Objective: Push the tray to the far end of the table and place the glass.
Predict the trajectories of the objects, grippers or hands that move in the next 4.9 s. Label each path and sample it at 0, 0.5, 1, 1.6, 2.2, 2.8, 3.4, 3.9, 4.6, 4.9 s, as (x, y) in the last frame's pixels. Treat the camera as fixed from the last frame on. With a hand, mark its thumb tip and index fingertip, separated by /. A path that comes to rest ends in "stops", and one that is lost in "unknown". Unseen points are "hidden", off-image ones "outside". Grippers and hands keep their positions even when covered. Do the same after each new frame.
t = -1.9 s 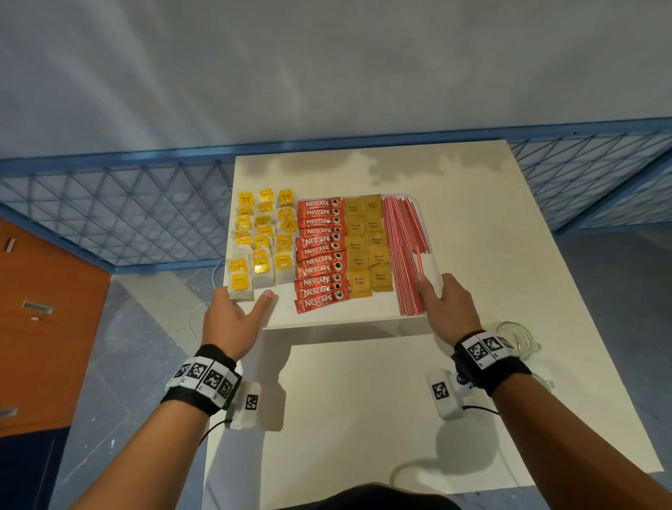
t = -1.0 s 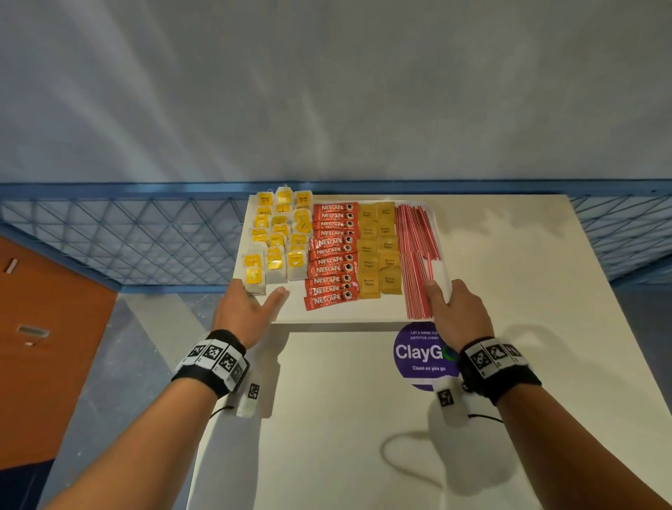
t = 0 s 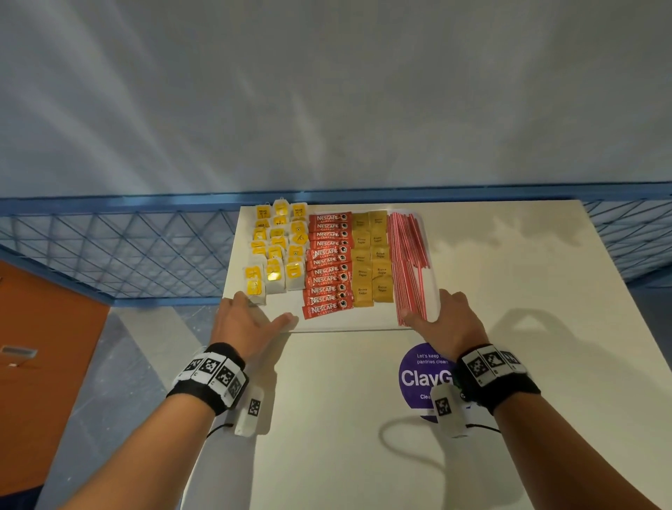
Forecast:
white tray of sachets and straws: (338, 270) (339, 267) (336, 257) stops
left hand: (292, 315)/(250, 301) (287, 331)/(249, 298) (285, 320)/(249, 289) (283, 315)/(250, 289) (348, 446)/(342, 411) outside/(551, 504) outside/(563, 504) outside/(601, 492) outside outside
right hand: (401, 310)/(430, 303) (404, 322)/(431, 299) (401, 309)/(426, 286) (407, 309)/(435, 286) (483, 448)/(475, 412) outside/(629, 481) outside outside outside outside

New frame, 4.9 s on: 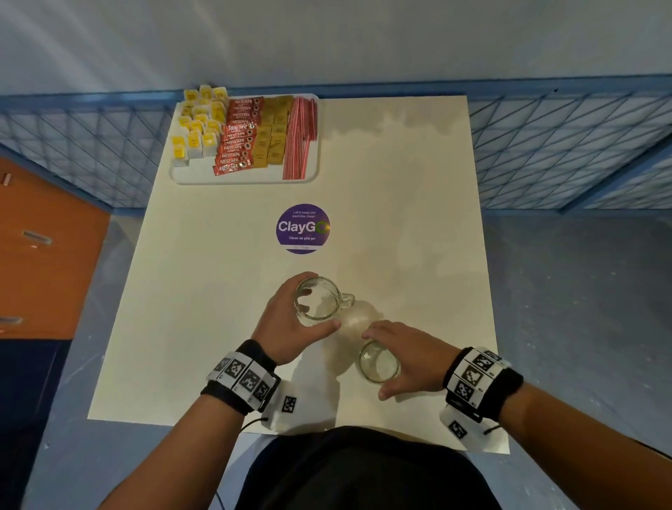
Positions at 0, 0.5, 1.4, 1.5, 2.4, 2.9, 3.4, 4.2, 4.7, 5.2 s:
clear glass mug: (318, 300) (315, 278) (314, 210) (315, 209) (320, 213) stops
clear glass mug: (379, 362) (380, 327) (364, 196) (363, 193) (362, 189) (361, 183) (343, 139) (334, 102) (335, 108) (335, 113)
left hand: (338, 322)/(317, 277) (334, 298)/(314, 259) (332, 220)/(318, 198) (332, 220)/(318, 195) (353, 199)/(348, 168) (356, 191)/(353, 171) (341, 147)/(338, 126) (333, 107)/(329, 90) (335, 112)/(330, 96) (333, 120)/(325, 102)
right hand: (377, 394)/(362, 333) (377, 353)/(370, 303) (356, 211)/(364, 175) (355, 207)/(362, 173) (381, 196)/(382, 192) (380, 188)/(379, 187) (364, 140)/(362, 139) (353, 100)/(352, 97) (356, 105)/(352, 102) (355, 109)/(352, 106)

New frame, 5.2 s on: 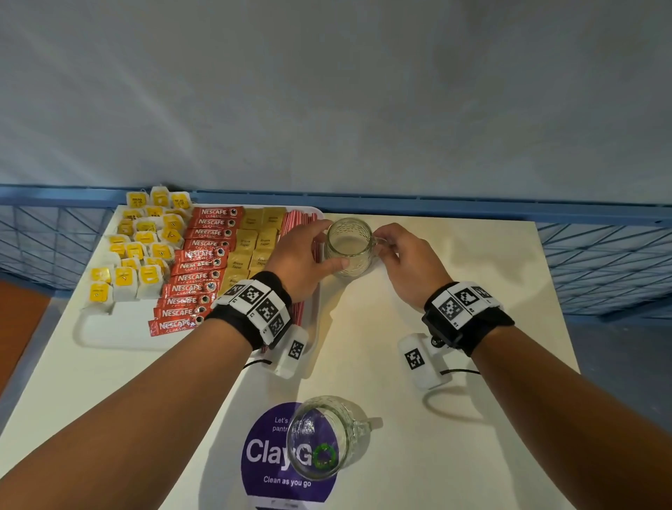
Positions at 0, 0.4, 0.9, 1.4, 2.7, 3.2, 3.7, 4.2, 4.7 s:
clear glass mug: (328, 435) (328, 435) (328, 435) (328, 435) (341, 355) (348, 308) stops
left hand: (346, 259)/(335, 228) (346, 260)/(332, 224) (320, 296)/(311, 257) (328, 454)/(309, 384) (339, 397)/(327, 331) (346, 337)/(337, 281) (347, 329)/(336, 274) (331, 255)/(322, 225) (334, 249)/(328, 222)
right hand: (381, 244)/(374, 237) (379, 247)/(375, 237) (379, 281)/(375, 262) (369, 422)/(359, 398) (378, 363)/(369, 345) (381, 312)/(373, 298) (380, 308)/(374, 293) (382, 247)/(377, 234) (380, 238)/(373, 232)

